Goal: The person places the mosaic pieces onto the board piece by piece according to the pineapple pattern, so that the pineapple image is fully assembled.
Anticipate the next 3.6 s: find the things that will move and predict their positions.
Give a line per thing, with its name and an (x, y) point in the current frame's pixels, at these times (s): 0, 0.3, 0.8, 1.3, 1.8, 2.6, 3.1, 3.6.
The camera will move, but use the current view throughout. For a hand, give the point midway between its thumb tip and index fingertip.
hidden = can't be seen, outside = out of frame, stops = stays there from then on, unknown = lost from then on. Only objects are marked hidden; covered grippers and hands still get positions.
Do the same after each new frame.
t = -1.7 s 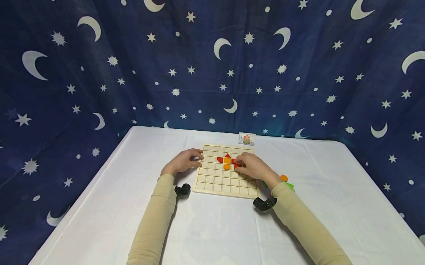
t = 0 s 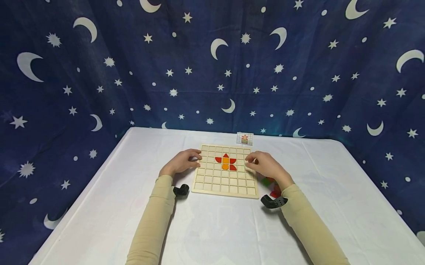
red quarter-circle tile: (266, 173) (266, 173) (265, 171) (262, 171) (257, 165) (218, 166) stops
right hand: (248, 164) (266, 167) (267, 173) (264, 172) (259, 168) (219, 166) stops

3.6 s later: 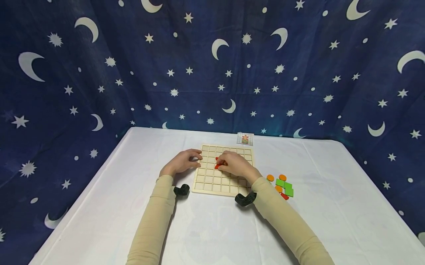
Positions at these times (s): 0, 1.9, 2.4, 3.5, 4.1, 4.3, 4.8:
green square tile: (267, 183) (267, 183) (267, 183) (266, 183) (266, 180) (263, 176) (240, 174)
right hand: (219, 168) (278, 178) (275, 178) (268, 185) (267, 182) (265, 178) (241, 175)

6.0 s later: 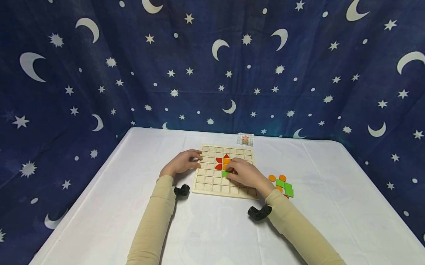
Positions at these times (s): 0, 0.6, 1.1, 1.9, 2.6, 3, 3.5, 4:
orange round tile: (272, 178) (272, 178) (272, 177) (264, 172) (223, 172) (218, 173) stops
right hand: (228, 175) (268, 168) (272, 179) (264, 174) (224, 174) (220, 174) (218, 174) (235, 170)

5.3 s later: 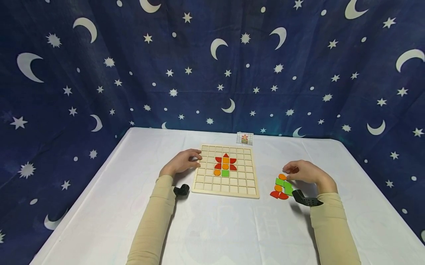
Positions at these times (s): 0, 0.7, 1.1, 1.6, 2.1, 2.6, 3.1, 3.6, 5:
orange round tile: (282, 177) (279, 174) (277, 171) (275, 170) (261, 165) (240, 173) (234, 175) stops
right hand: (288, 177) (280, 176) (278, 173) (277, 171) (262, 166) (241, 174) (235, 176) (234, 176) (284, 176)

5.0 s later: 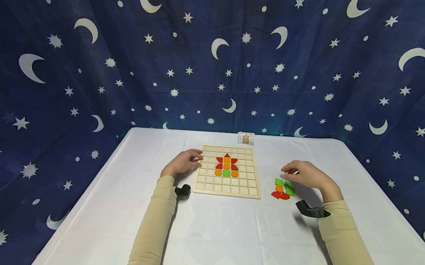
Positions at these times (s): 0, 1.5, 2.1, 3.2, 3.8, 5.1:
orange round tile: (280, 188) (275, 185) (257, 175) (226, 180) stops
right hand: (285, 176) (276, 188) (258, 177) (228, 183) (258, 172) (283, 184)

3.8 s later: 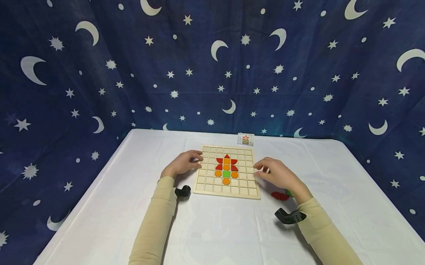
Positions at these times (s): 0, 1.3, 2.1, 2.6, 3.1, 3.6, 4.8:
green square tile: hidden (280, 181) (273, 177) (230, 178) (219, 179) stops
right hand: (257, 172) (282, 184) (274, 179) (231, 180) (220, 181) (218, 182) (286, 175)

